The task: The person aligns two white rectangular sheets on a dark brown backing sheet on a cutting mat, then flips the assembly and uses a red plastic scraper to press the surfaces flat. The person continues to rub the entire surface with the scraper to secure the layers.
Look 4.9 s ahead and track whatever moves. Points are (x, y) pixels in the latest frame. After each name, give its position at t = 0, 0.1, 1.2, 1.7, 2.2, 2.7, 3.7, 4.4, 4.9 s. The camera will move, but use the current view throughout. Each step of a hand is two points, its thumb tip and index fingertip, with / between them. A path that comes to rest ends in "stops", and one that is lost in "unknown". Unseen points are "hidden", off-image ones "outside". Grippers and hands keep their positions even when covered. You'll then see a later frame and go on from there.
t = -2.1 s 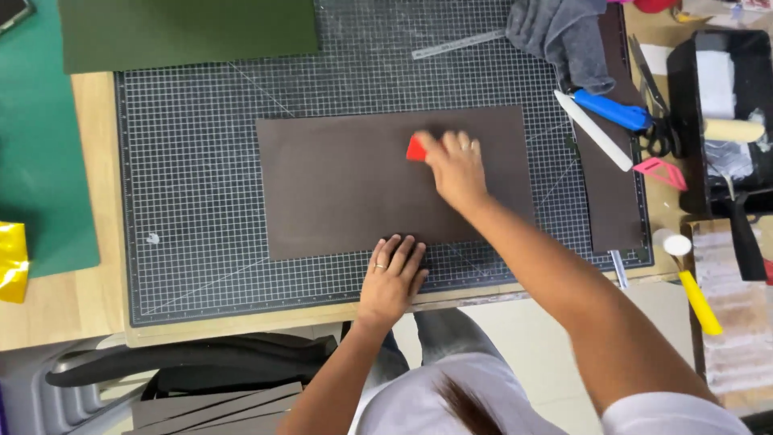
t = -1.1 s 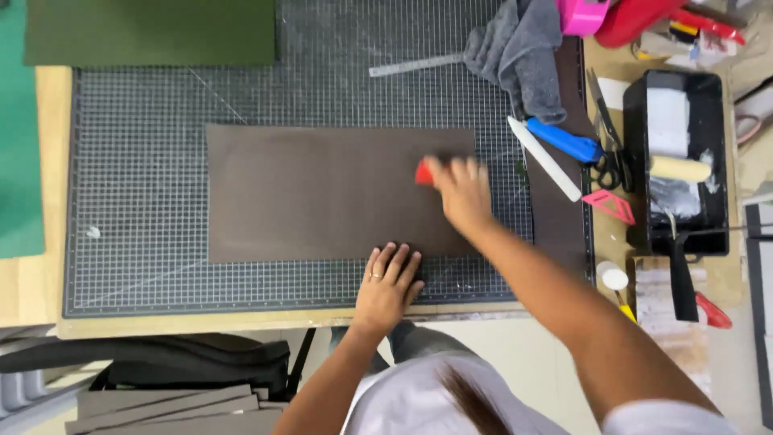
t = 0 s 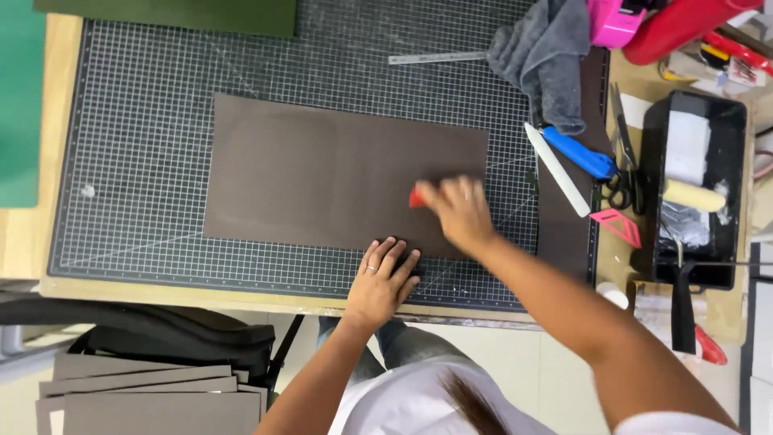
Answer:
red plastic scraper: (418, 197) (416, 145) (345, 133) (330, 184) (312, 220) (318, 183) (189, 204) (353, 231) (496, 240)
left hand: (420, 277)/(419, 252) (419, 276)/(419, 252) (332, 273)/(320, 240) (316, 271)/(311, 238) (317, 268)/(309, 236) (242, 257)/(232, 233) (208, 258)/(208, 239) (208, 256)/(209, 238) (282, 258)/(284, 243)
right hand: (431, 198)/(421, 185) (427, 150)/(420, 130) (356, 144)/(349, 117) (340, 196)/(336, 171) (322, 230)/(313, 208) (315, 198)/(332, 191) (199, 218)/(188, 188) (362, 243)/(358, 219) (495, 250)/(512, 227)

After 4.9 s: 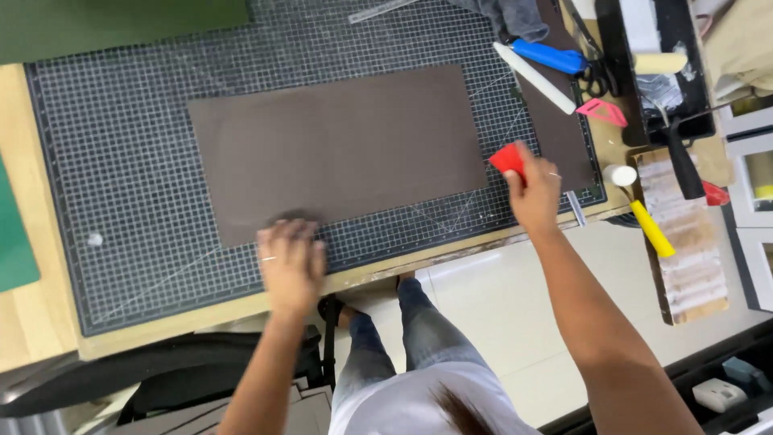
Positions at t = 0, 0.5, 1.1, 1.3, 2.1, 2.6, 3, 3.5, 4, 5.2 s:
red plastic scraper: (507, 160) (448, 133) (438, 121) (459, 180) (480, 157) (459, 97) (462, 111) (480, 148) (424, 70) (418, 75)
left hand: (318, 242)/(315, 226) (432, 228)/(432, 203) (431, 227)/(433, 203) (433, 226)/(433, 202) (448, 162)/(433, 130) (445, 163)/(431, 128) (444, 163)/(431, 128) (440, 161)/(428, 127) (435, 160)/(418, 128) (309, 149)/(253, 141)
right hand: (509, 170)/(519, 142) (457, 140)/(449, 121) (448, 127)/(436, 111) (471, 183)/(457, 171) (475, 170)/(494, 138) (454, 111)/(467, 79) (457, 124)/(470, 95) (486, 161)/(492, 124) (437, 77)/(418, 52) (432, 77)/(411, 59)

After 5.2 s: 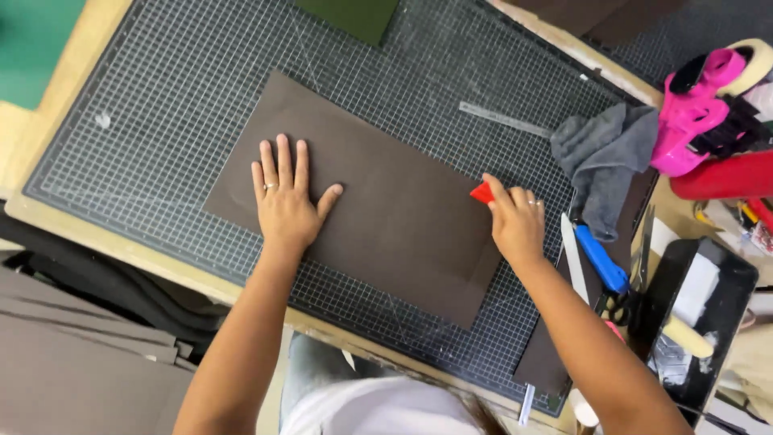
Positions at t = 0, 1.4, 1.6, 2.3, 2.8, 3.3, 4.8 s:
red plastic scraper: (482, 193) (309, 89) (431, 190) (284, 118) (336, 189) (247, 158) (297, 146)
left hand: (342, 188)/(302, 144) (335, 188)/(300, 142) (328, 195)/(293, 146) (306, 197)/(262, 156) (316, 240)/(281, 201) (328, 269)/(314, 243) (319, 266)/(307, 244)
right hand: (492, 203)/(487, 177) (318, 97)/(302, 60) (444, 192)/(427, 168) (299, 109)/(275, 106) (346, 181)/(326, 175) (260, 150)/(233, 147) (316, 157)/(297, 119)

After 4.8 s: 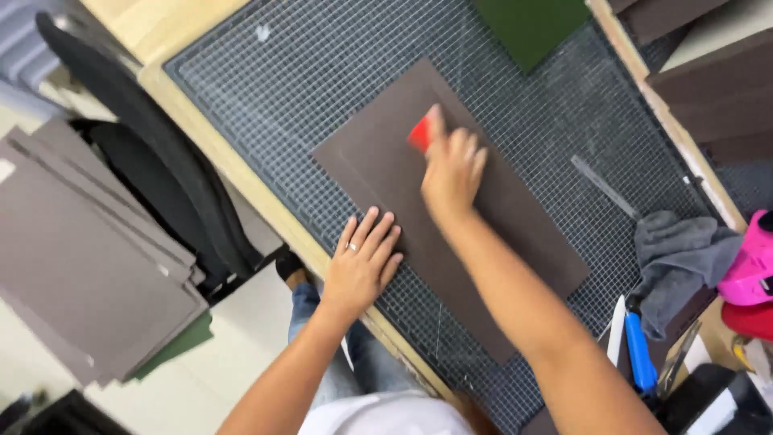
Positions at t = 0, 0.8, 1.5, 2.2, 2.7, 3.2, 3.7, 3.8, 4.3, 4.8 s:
red plastic scraper: (420, 134) (397, 137) (413, 88) (441, 100) (411, 85) (397, 103) (408, 92) (405, 94) (360, 133) (365, 130)
left hand: (402, 253)/(399, 228) (402, 253)/(400, 228) (401, 252)/(399, 229) (439, 206)/(440, 184) (453, 201)/(453, 165) stops
right hand: (429, 152)/(436, 111) (409, 157)/(412, 115) (419, 106)/(428, 66) (453, 108)/(440, 80) (418, 82)/(404, 72) (407, 97)/(395, 92) (416, 86)/(404, 79) (411, 90)/(401, 83) (368, 127)/(356, 123) (373, 124)/(360, 117)

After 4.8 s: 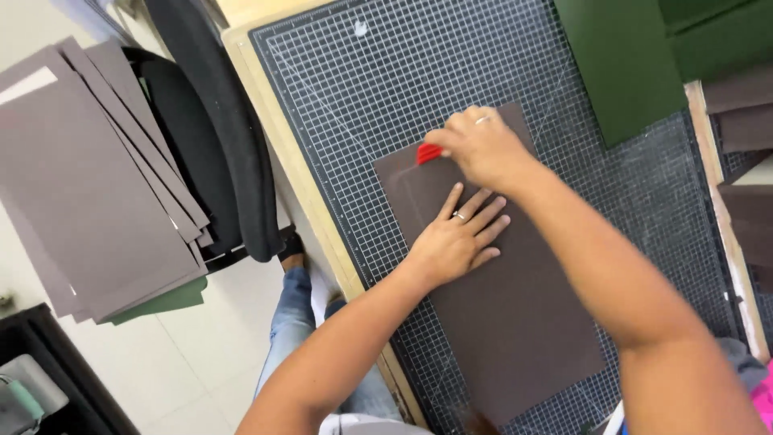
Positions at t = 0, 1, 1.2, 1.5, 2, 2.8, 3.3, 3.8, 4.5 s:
red plastic scraper: (429, 152) (555, 155) (471, 219) (452, 194) (425, 181) (463, 157) (508, 137) (427, 168) (422, 200)
left hand: (498, 253)/(506, 219) (491, 255)/(499, 225) (425, 263)/(442, 236) (408, 276)/(425, 249) (389, 266)/(406, 244) (385, 247)/(405, 232) (383, 249)/(402, 235) (382, 243)/(394, 229) (380, 253)/(399, 237)
right hand: (438, 150)/(428, 138) (554, 167)/(576, 133) (477, 236)/(484, 203) (455, 214)/(476, 182) (427, 201)/(443, 168) (457, 178)/(483, 146) (501, 160)/(533, 129) (423, 185)/(444, 152) (422, 216)/(434, 186)

